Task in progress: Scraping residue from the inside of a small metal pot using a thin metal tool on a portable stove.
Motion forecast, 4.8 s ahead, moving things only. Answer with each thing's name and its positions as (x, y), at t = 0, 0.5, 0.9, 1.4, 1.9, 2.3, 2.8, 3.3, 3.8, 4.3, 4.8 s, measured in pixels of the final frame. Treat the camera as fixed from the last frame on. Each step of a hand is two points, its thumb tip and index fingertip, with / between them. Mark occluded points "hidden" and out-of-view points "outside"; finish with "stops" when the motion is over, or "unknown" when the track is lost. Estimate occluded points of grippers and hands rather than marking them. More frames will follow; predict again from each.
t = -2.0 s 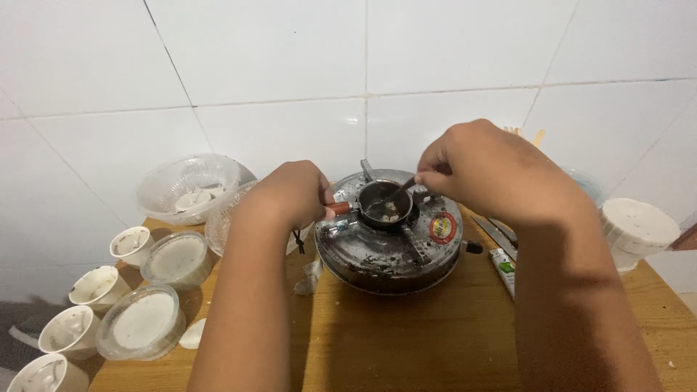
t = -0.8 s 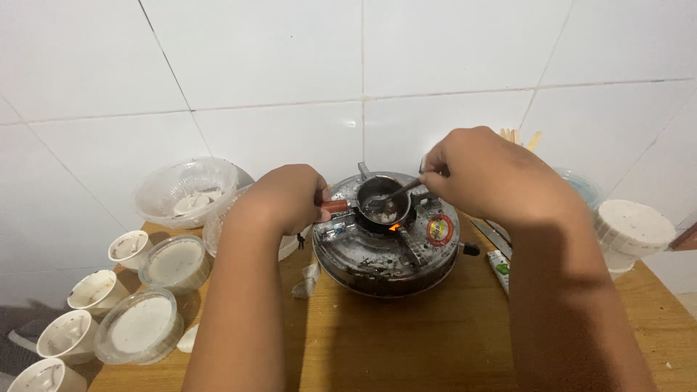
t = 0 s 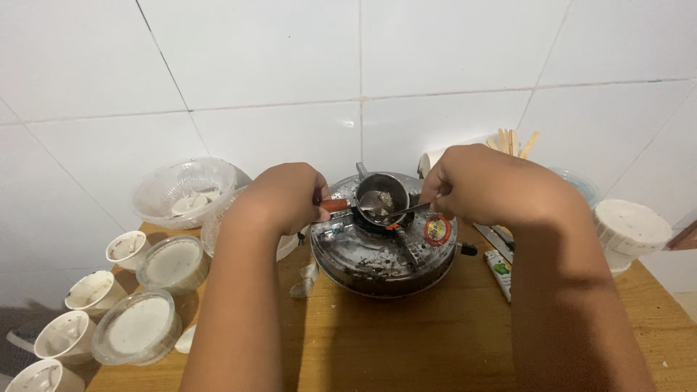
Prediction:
thin metal spoon: (406, 211) (413, 196) (414, 186) (414, 208) (417, 192) (412, 186) stops
left hand: (324, 218)/(320, 214) (322, 216)/(320, 214) (321, 215)/(321, 209) (318, 214)/(316, 215) (319, 208)/(313, 213) (316, 212)/(305, 224) (316, 210)/(302, 224) (317, 212)/(304, 223) (316, 211)/(306, 224) (314, 217)/(314, 215) (315, 217)/(315, 215)
right hand: (457, 202)/(440, 226) (445, 188)/(441, 199) (454, 179)/(447, 191) (457, 214)/(452, 214) (440, 208)/(453, 204) (451, 205)/(446, 191) (484, 223)/(499, 227) (478, 260)/(489, 251) (485, 257)/(494, 266) (473, 262)/(470, 253) (480, 252)/(473, 245)

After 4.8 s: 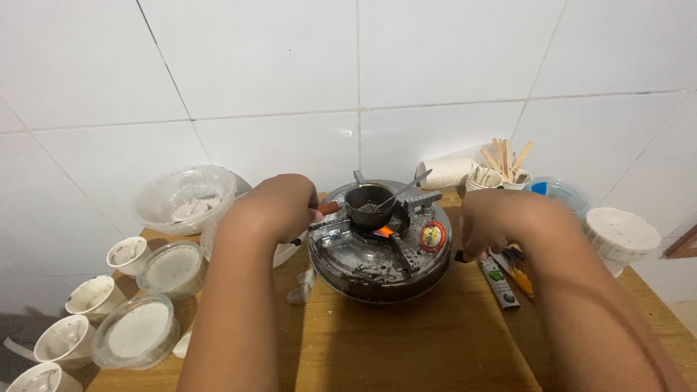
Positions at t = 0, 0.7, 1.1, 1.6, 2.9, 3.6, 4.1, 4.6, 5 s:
thin metal spoon: (402, 191) (402, 191) (402, 191) (395, 207) (398, 202) (370, 205) (379, 216) (386, 197) (377, 198)
left hand: (312, 223)/(313, 222) (320, 228)/(306, 236) (329, 227)/(311, 198) (326, 225)/(325, 206) (323, 234)/(314, 206) (327, 243)/(319, 212) (322, 239)/(302, 235) (332, 228)/(314, 235) (319, 232)/(315, 234)
right hand: (473, 258)/(467, 251) (479, 251)/(492, 250) (485, 241)/(519, 231) (402, 199)/(429, 183) (430, 193)/(436, 199) (392, 193)/(403, 212) (407, 206)/(429, 212) (416, 196)/(435, 207) (405, 200)/(426, 213)

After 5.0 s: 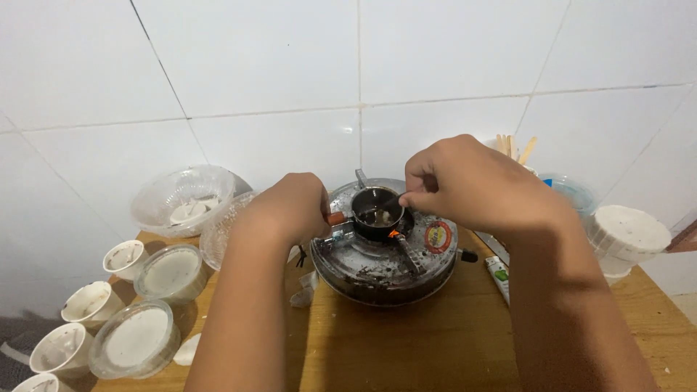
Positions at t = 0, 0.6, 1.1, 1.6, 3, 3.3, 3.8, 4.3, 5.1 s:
thin metal spoon: (390, 204) (389, 207) (398, 180) (409, 192) (401, 208) (408, 205) (409, 192) (411, 187) (407, 205)
left hand: (322, 233)/(318, 236) (318, 231)/(316, 234) (318, 227)/(318, 225) (317, 225)/(316, 224) (317, 227)/(314, 224) (322, 232)/(320, 218) (318, 228)/(317, 222) (320, 228)/(320, 217) (323, 228)/(320, 215)
right hand: (412, 201)/(434, 214) (413, 210)/(440, 213) (428, 176)/(450, 195) (448, 185)/(466, 198) (444, 196)/(466, 201) (443, 193)/(455, 227) (436, 170)/(478, 196) (434, 164)/(449, 192) (448, 189)/(454, 221)

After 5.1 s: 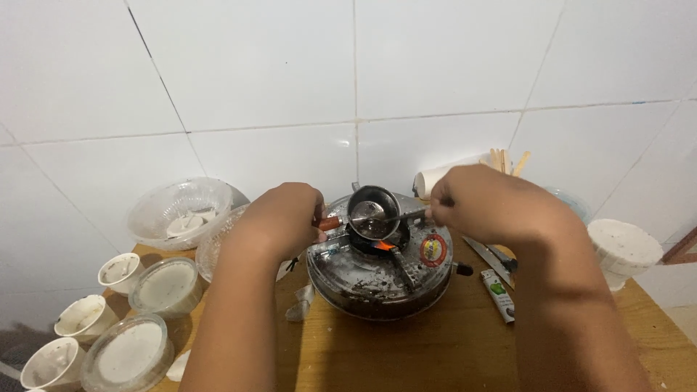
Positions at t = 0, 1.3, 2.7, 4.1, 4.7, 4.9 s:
thin metal spoon: (402, 218) (403, 204) (403, 208) (405, 212) (407, 200) (403, 195)
right hand: (441, 203)/(448, 234) (453, 199)/(476, 200) (427, 195)/(469, 206) (438, 197)/(444, 226) (429, 186)/(442, 219) (435, 175)/(436, 200)

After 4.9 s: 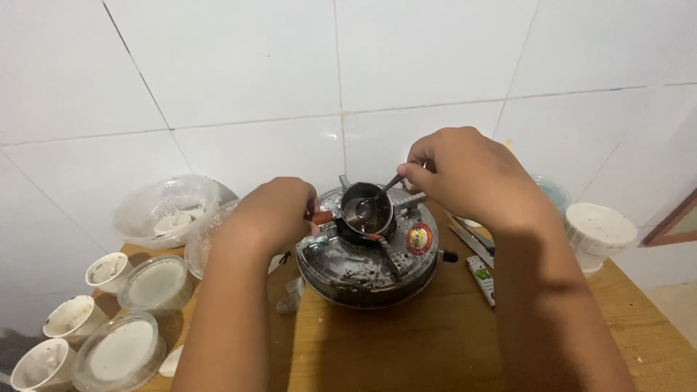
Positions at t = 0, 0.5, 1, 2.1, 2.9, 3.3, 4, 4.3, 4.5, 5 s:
thin metal spoon: (387, 187) (387, 190) (380, 189) (388, 201) (390, 200) (381, 197) (392, 200) stops
left hand: (309, 233)/(308, 223) (314, 235)/(308, 224) (307, 233)/(309, 225) (305, 230)/(304, 219) (311, 234)/(305, 225) (306, 227)/(300, 225) (305, 224)/(298, 227) (308, 228)/(305, 226) (305, 227)/(295, 231) (306, 226)/(299, 226)
right hand: (416, 167)/(419, 191) (416, 167)/(418, 191) (409, 170)/(406, 183) (415, 182)/(417, 209) (421, 179)/(420, 199) (424, 193)/(451, 196) (428, 196)/(453, 214) (417, 186)/(455, 204) (416, 186)/(455, 197) (413, 185)/(454, 194)

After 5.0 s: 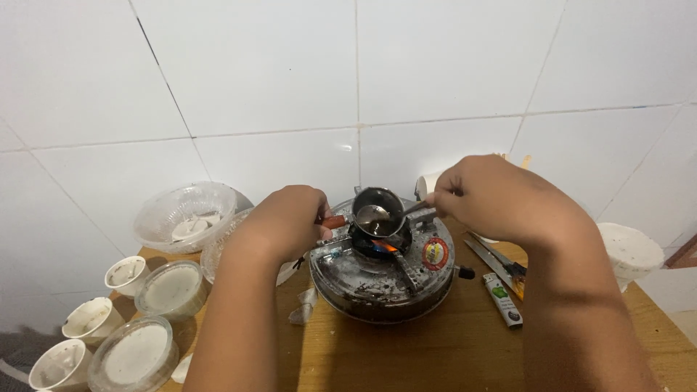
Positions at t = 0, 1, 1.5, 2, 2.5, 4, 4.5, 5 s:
small metal pot with red-brown handle: (377, 213) (376, 227) stops
thin metal spoon: (411, 210) (409, 224) (412, 228) (409, 231) (405, 202) (386, 213) (400, 208) (408, 221)
left hand: (322, 234)/(315, 234) (320, 239)/(309, 250) (331, 247)/(325, 241) (323, 255)/(323, 242) (326, 255)/(324, 242) (318, 248)/(322, 236) (322, 250)/(323, 237) (328, 254)/(324, 239)
right hand: (432, 197)/(475, 207) (452, 219)/(476, 216) (456, 215)/(459, 247) (447, 217)/(450, 238) (430, 181)/(433, 201) (409, 194)/(414, 215) (425, 197)/(429, 218) (437, 207)/(445, 225)

